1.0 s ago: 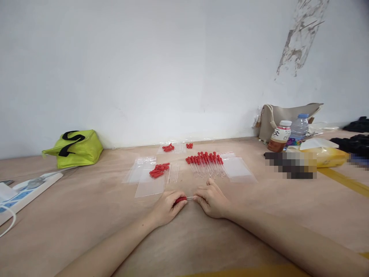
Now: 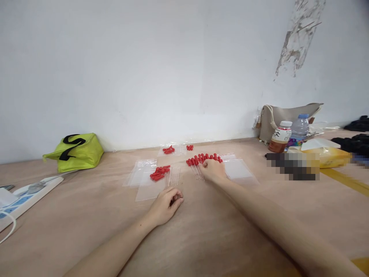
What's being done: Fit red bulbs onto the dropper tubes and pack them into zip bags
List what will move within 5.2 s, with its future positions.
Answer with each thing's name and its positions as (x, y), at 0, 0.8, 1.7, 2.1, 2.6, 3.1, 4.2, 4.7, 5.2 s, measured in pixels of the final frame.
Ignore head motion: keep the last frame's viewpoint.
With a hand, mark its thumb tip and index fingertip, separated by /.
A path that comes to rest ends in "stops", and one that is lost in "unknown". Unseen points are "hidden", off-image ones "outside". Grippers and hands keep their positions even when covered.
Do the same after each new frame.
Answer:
red rubber bulb: hidden hidden (164, 167) (176, 184) (180, 189) (187, 191) (184, 196) (198, 157) hidden
clear glass dropper tube: hidden hidden hidden (200, 177) (197, 189) (198, 192) (193, 196) (204, 165) hidden
left hand: (182, 198)/(182, 200) (182, 198)/(182, 200) (168, 168)/(169, 168) (176, 184)/(180, 180) (184, 189)/(186, 187) (189, 193)/(191, 193) (187, 197)/(193, 195) (185, 198)/(192, 199) (182, 189)/(184, 191)
right hand: (202, 164)/(204, 170) (184, 170)/(188, 172) (177, 170)/(181, 170) (202, 179)/(200, 178) (204, 192)/(200, 193) (203, 194)/(199, 195) (196, 197)/(198, 200) (201, 160)/(203, 167) (194, 165)/(197, 169)

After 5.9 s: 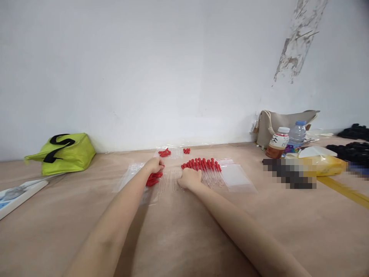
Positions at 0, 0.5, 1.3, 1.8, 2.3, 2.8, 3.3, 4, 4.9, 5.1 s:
red rubber bulb: (161, 165) (169, 197) (174, 206) (176, 217) (174, 220) (186, 183) (182, 169) hidden hidden hidden
clear glass dropper tube: hidden (186, 175) (188, 205) (189, 210) (186, 214) (195, 190) hidden hidden hidden hidden
red rubber bulb: hidden hidden hidden hidden hidden hidden hidden hidden (158, 183) (175, 196)
clear glass dropper tube: hidden hidden hidden hidden hidden hidden hidden hidden (201, 180) (194, 188)
left hand: (165, 162)/(165, 160) (172, 198)/(173, 195) (179, 207)/(179, 209) (181, 215)/(183, 219) (182, 217)/(182, 220) (172, 207)/(171, 204) (175, 212)/(175, 213) (175, 212)/(176, 213) (158, 184)/(159, 184) (172, 199)/(176, 195)
right hand: (179, 179)/(183, 178) (188, 175)/(188, 176) (193, 209)/(191, 209) (194, 210)/(191, 213) (189, 213)/(192, 218) (199, 194)/(201, 202) (184, 174)/(185, 178) (177, 179)/(182, 180) (204, 186)/(199, 180) (203, 192)/(196, 191)

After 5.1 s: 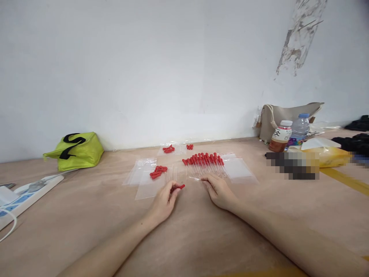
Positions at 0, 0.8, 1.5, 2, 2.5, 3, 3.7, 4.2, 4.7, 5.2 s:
red rubber bulb: (180, 187) (181, 190) (181, 201) (182, 190) hidden hidden hidden hidden hidden hidden
clear glass dropper tube: (198, 179) (195, 190) (192, 198) (195, 194) hidden hidden hidden hidden hidden hidden
red rubber bulb: hidden hidden hidden hidden hidden hidden (151, 176) (164, 183) (181, 193) (184, 192)
clear glass dropper tube: hidden hidden hidden hidden hidden hidden hidden (191, 173) (198, 188) (195, 193)
left hand: (178, 190)/(181, 186) (183, 193)/(186, 192) (187, 202)/(189, 204) (176, 193)/(177, 184) (180, 198)/(180, 200) (180, 198)/(180, 200) (154, 178)/(153, 177) (162, 185)/(163, 182) (183, 195)/(185, 195) (186, 195)/(188, 196)
right hand: (206, 183)/(200, 182) (201, 193)/(200, 196) (200, 197)/(200, 203) (202, 194)/(202, 198) (191, 167)/(192, 171) (188, 168)/(194, 171) (179, 174)/(180, 175) (191, 175)/(190, 176) (204, 190)/(200, 190) (202, 195)/(198, 196)

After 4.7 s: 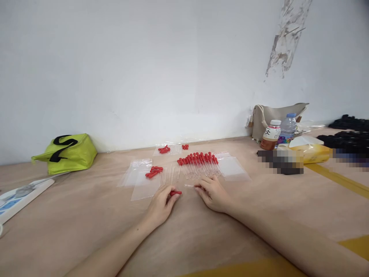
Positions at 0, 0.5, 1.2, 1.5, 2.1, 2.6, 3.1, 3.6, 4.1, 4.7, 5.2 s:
red rubber bulb: (176, 192) (179, 191) (180, 201) (179, 198) (191, 158) hidden hidden hidden hidden hidden hidden
clear glass dropper tube: (193, 186) (190, 191) (190, 198) (188, 198) (197, 166) hidden hidden hidden hidden hidden hidden
red rubber bulb: hidden hidden hidden hidden hidden hidden hidden (154, 168) (158, 171) (161, 178) (162, 194)
left hand: (178, 194)/(180, 194) (181, 194)/(183, 195) (185, 202)/(185, 206) (182, 203)/(186, 202) (177, 197)/(177, 199) (177, 197)/(178, 199) (174, 194)/(176, 195) (158, 167)/(158, 168) (158, 164)/(158, 168) (159, 178)/(160, 180) (164, 196)/(167, 195)
right hand: (198, 188)/(195, 188) (197, 194)/(193, 194) (195, 197)/(195, 201) (191, 199)/(192, 204) (196, 166)/(196, 169) (188, 163)/(190, 163) (181, 169)/(181, 169) (181, 170)/(180, 169) unknown

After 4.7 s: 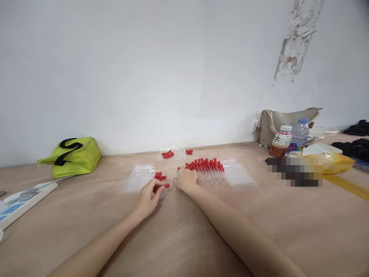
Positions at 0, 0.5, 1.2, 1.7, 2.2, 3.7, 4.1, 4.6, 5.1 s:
red rubber bulb: (165, 185) (166, 204) (180, 199) (181, 199) (183, 210) hidden hidden hidden hidden
clear glass dropper tube: hidden hidden (197, 196) (194, 200) (194, 207) hidden hidden hidden hidden
clear glass dropper tube: hidden hidden hidden hidden hidden hidden hidden (194, 179) (202, 188)
left hand: (163, 186)/(164, 187) (167, 206)/(171, 205) (182, 204)/(186, 199) (184, 203)/(187, 199) (187, 210)/(189, 212) (177, 205)/(178, 206) (177, 204)/(179, 205) (158, 181)/(156, 184) unknown

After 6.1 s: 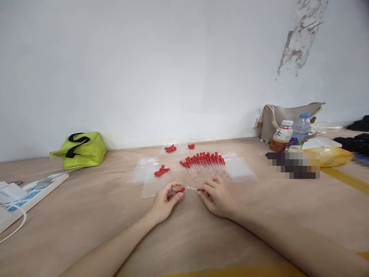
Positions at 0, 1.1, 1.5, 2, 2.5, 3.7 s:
red rubber bulb: (180, 190) (181, 206) (182, 201) (195, 161) hidden hidden
clear glass dropper tube: (194, 189) (192, 203) (192, 201) (203, 168) hidden hidden
left hand: (182, 193)/(181, 187) (188, 206)/(188, 208) (186, 202)/(184, 203) (182, 200)/(181, 199) (182, 201)/(182, 201) (163, 161)/(161, 159)
right hand: (201, 192)/(198, 192) (198, 201)/(200, 206) (196, 201)/(200, 202) (204, 171)/(204, 177) (194, 163)/(199, 168) (206, 181)/(201, 179)

